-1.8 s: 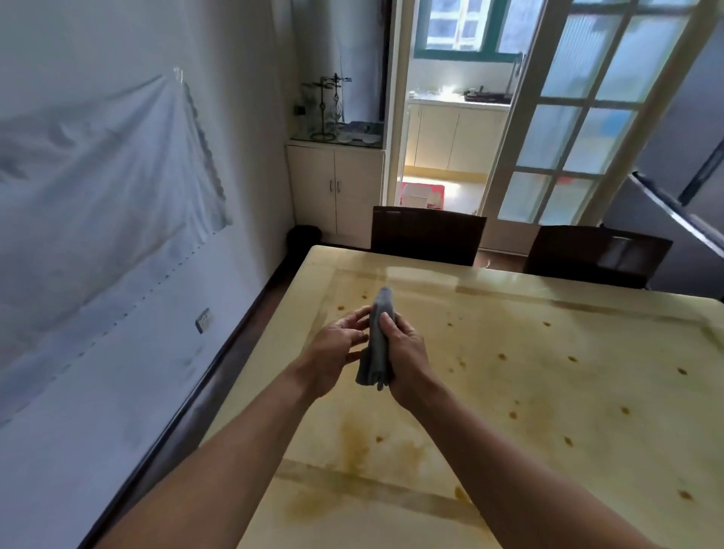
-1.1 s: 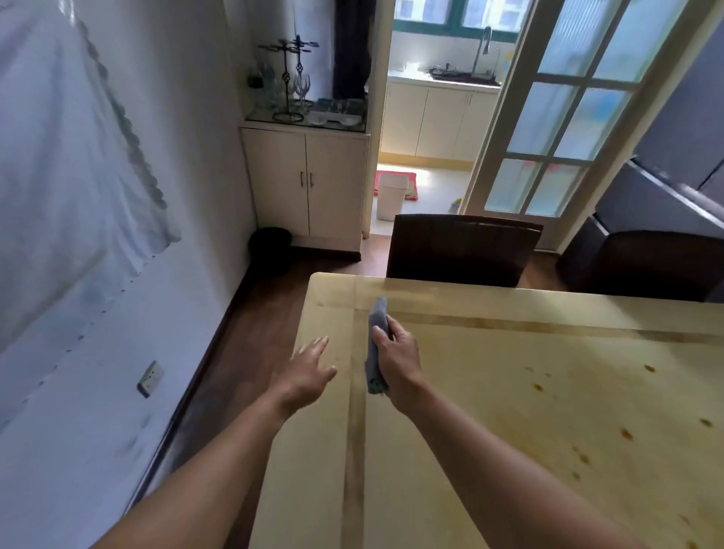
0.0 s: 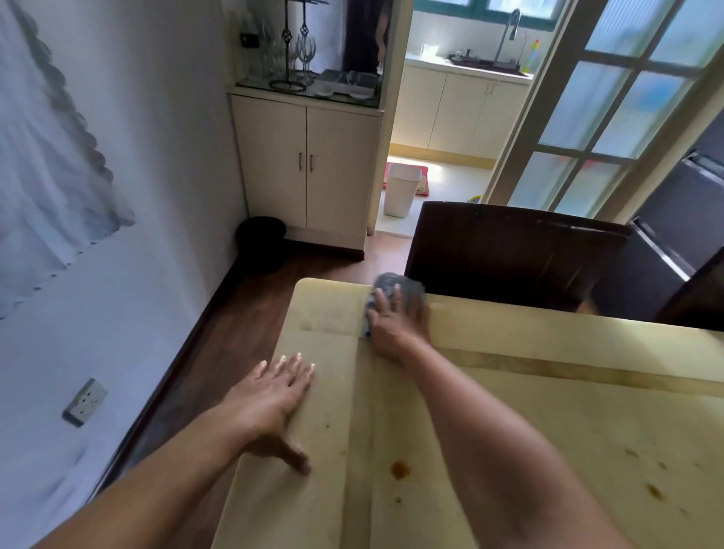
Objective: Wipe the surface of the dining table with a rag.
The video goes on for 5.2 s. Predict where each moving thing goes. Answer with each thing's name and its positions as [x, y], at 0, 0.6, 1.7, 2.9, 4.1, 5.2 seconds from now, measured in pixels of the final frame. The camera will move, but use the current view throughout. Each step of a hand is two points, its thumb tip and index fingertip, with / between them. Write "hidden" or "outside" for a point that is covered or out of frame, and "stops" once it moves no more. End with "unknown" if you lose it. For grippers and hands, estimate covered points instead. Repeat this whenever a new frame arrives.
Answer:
blue-gray rag: [395, 301] [302, 322] [393, 402] outside outside hidden
left hand: [317, 458]/[317, 351] [317, 460]/[301, 352] outside/[257, 426] outside/[236, 502] outside outside
right hand: [372, 310]/[377, 290] [286, 346]/[280, 309] [371, 421]/[373, 379] outside/[464, 515] outside unknown

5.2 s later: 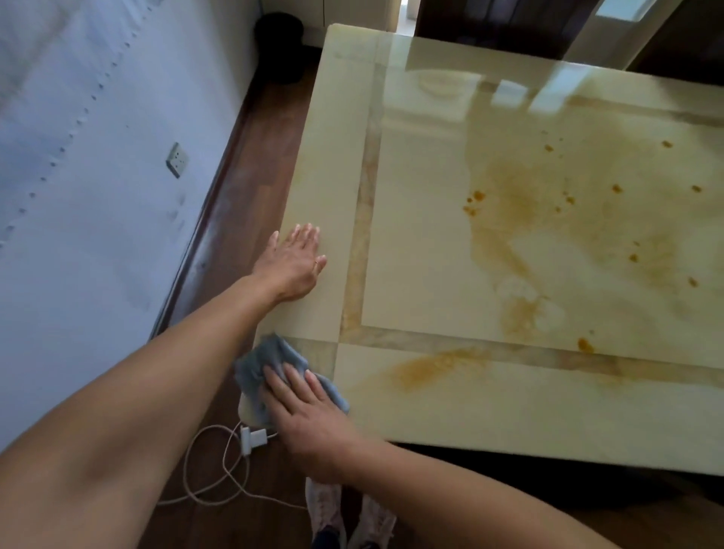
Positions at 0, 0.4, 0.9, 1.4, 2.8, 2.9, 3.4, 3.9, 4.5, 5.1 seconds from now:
blue-gray rag: [283, 381] [503, 377] [429, 342] [537, 328] [558, 205] [561, 207] [475, 145] [516, 137] [545, 98] [453, 65]
left hand: [321, 254]/[314, 226] [380, 269]/[376, 237] [429, 275]/[424, 243] [430, 271]/[422, 242] [426, 180]/[418, 158] [426, 180]/[418, 157] [432, 156]/[425, 133] [440, 137]/[431, 117] [449, 107]/[440, 86] [458, 89]/[442, 81]
right hand: [285, 426]/[261, 375] [493, 426]/[493, 360] [415, 378]/[408, 333] [511, 357]/[509, 323] [532, 209]/[542, 186] [536, 208]/[550, 185] [457, 152]/[456, 133] [493, 142]/[496, 121] [531, 96]/[533, 80] [445, 69]/[437, 49]

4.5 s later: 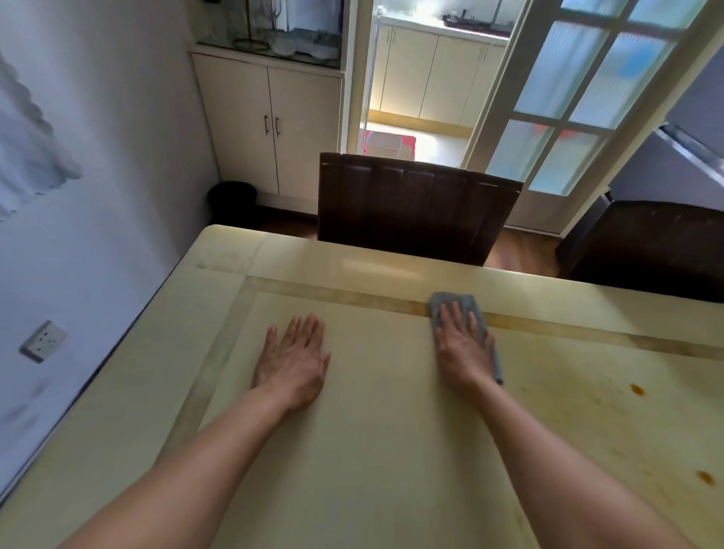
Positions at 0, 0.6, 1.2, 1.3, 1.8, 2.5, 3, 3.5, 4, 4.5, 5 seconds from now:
blue-gray rag: [460, 326] [346, 275] [513, 287] [516, 294] [489, 328] [501, 434] [634, 470] outside outside outside outside
left hand: [325, 343]/[319, 310] [330, 327]/[321, 303] [381, 324]/[375, 296] [381, 323]/[375, 297] [449, 357]/[439, 325] [457, 405]/[445, 366] [461, 461]/[454, 414] [458, 509]/[448, 451] outside/[467, 499] outside outside
right hand: [440, 324]/[444, 299] [333, 282]/[327, 257] [499, 284]/[501, 269] [500, 291]/[502, 275] [472, 333]/[469, 307] [476, 449]/[471, 405] [607, 468]/[614, 428] outside/[483, 541] outside outside outside

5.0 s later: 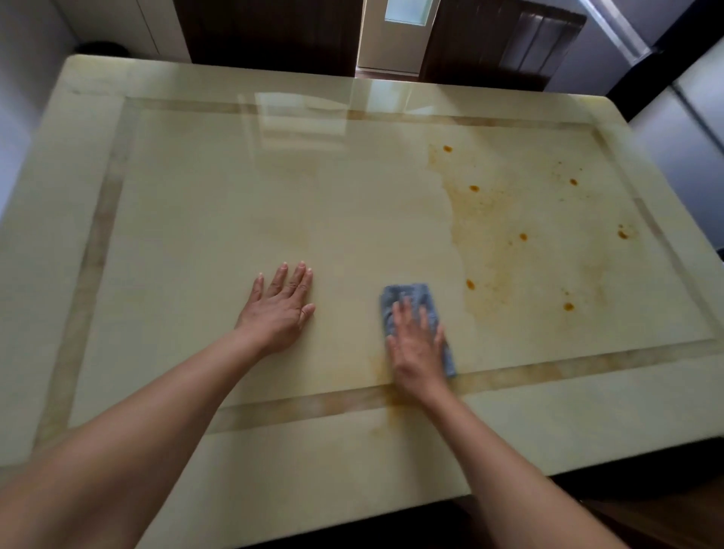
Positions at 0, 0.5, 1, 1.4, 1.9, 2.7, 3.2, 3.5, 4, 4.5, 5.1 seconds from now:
blue-gray rag: [413, 324] [442, 373] [297, 465] [401, 455] [541, 417] [508, 308] [465, 315] [480, 262] [497, 245] [494, 202] [427, 184]
left hand: [310, 300]/[307, 266] [317, 337]/[318, 299] [327, 364]/[328, 324] [366, 376]/[364, 335] [436, 361]/[426, 324] [444, 290]/[431, 260] [431, 285]/[422, 257] [429, 265]/[423, 237] [422, 240]/[411, 212] [416, 213]/[407, 189] [417, 213]/[407, 187]
right hand: [394, 331]/[400, 298] [435, 399]/[428, 369] [292, 524]/[278, 440] [402, 479]/[385, 436] [542, 444]/[525, 405] [517, 331]/[502, 313] [467, 341]/[450, 312] [491, 269]/[474, 241] [496, 254]/[483, 224] [495, 207]/[486, 184] [428, 189]/[415, 168]

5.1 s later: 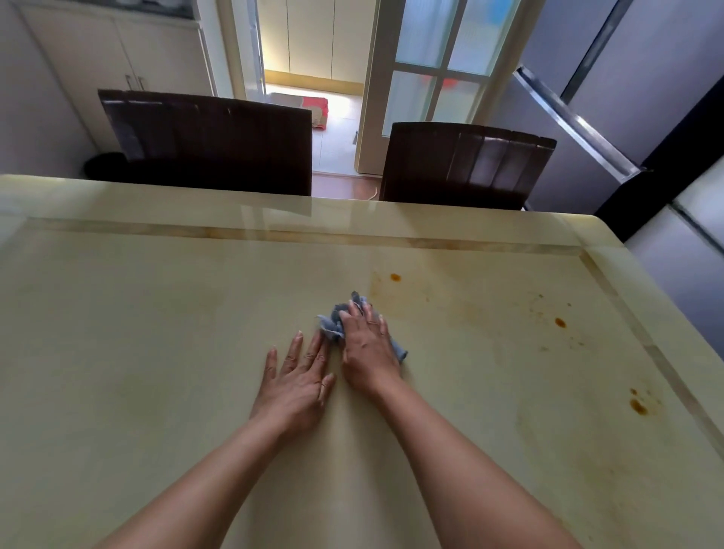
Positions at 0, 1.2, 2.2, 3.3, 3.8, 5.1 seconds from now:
blue-gray rag: [354, 325] [419, 248] [354, 211] [429, 262] [494, 277] [485, 456]
left hand: [332, 368]/[326, 330] [336, 291]/[326, 265] [346, 265]/[338, 240] [410, 273]/[400, 247] [417, 288]/[406, 264] [454, 410]/[442, 372]
right hand: [353, 333]/[342, 303] [420, 252]/[412, 230] [356, 218]/[340, 195] [432, 274]/[418, 245] [501, 292]/[489, 260] [492, 477]/[473, 416]

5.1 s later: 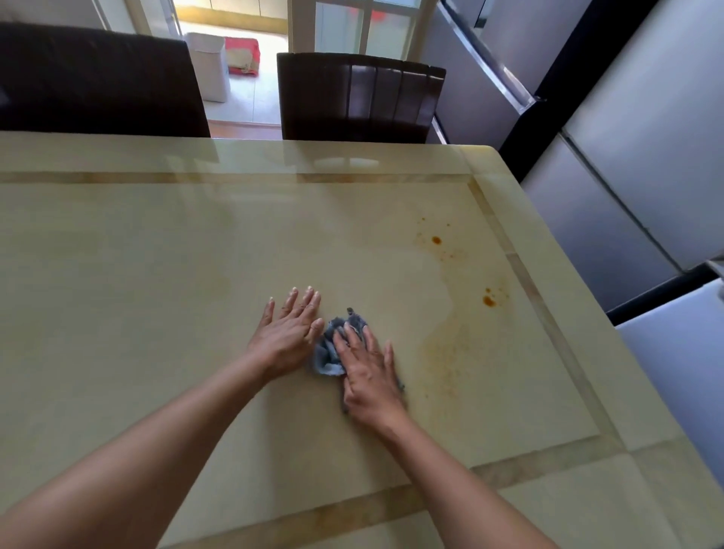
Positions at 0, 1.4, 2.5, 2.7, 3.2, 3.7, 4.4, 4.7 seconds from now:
blue-gray rag: [347, 351] [462, 477] [580, 522] [608, 500] [474, 454] [551, 380] [490, 316] [493, 311]
left hand: [320, 317]/[316, 288] [330, 479]/[327, 428] [459, 475]/[437, 429] [473, 463]/[449, 419] [453, 422]/[430, 382] [433, 399]/[419, 359] [419, 326]/[406, 296] [424, 318]/[406, 291]
right hand: [353, 367]/[338, 321] [457, 484]/[451, 441] [581, 544]/[563, 489] [616, 512]/[597, 467] [493, 478]/[461, 439] [568, 399]/[551, 363] [511, 328]/[494, 291] [509, 330]/[485, 308]

